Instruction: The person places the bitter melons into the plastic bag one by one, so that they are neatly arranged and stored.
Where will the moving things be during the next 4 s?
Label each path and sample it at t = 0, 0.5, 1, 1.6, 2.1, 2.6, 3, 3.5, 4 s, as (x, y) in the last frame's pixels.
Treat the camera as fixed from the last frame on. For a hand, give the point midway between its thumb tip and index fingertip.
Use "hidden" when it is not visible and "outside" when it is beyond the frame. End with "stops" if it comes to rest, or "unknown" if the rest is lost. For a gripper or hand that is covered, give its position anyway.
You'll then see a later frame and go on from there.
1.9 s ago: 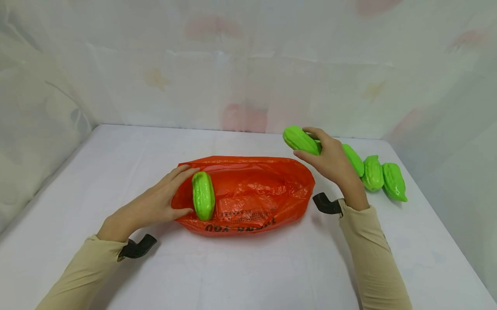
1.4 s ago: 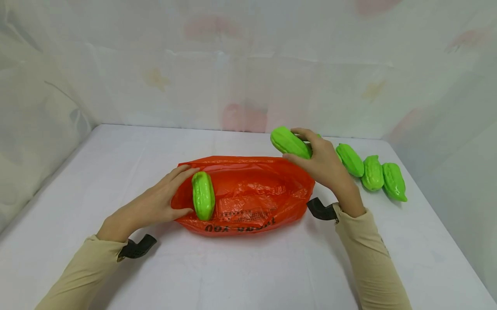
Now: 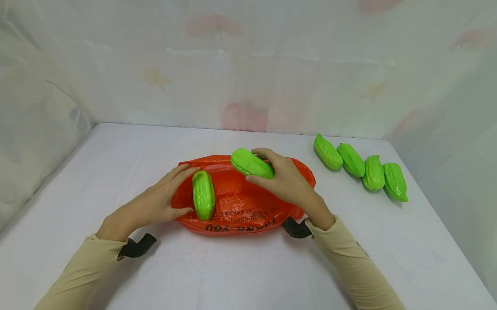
green bitter melon: (253, 164) (241, 173) (234, 181) (230, 192) (223, 196) stops
right hand: (244, 166) (231, 174) (225, 181) (222, 182) (218, 192) (218, 198) stops

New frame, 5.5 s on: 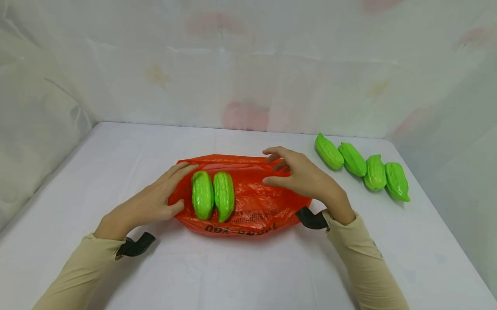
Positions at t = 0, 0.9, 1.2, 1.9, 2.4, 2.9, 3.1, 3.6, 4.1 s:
right hand: (258, 167) (290, 148) (297, 145) (309, 145) (315, 147) (320, 150) stops

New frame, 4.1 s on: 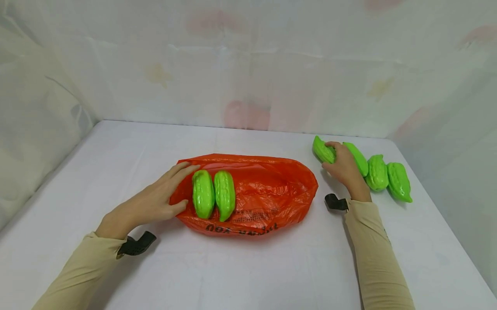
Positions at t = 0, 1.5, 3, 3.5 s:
green bitter melon: (325, 152) (325, 152) (317, 142) hidden
right hand: (322, 153) (317, 152) (309, 142) unknown

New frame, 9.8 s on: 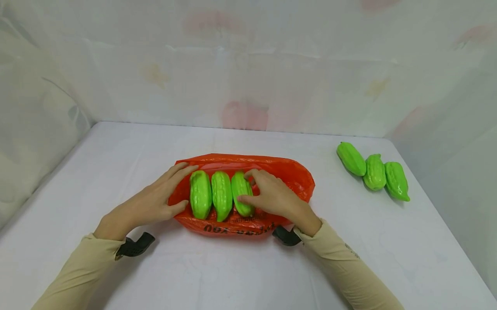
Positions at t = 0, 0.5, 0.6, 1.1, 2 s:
right hand: (235, 189) (240, 185) (242, 183) (250, 175) unknown

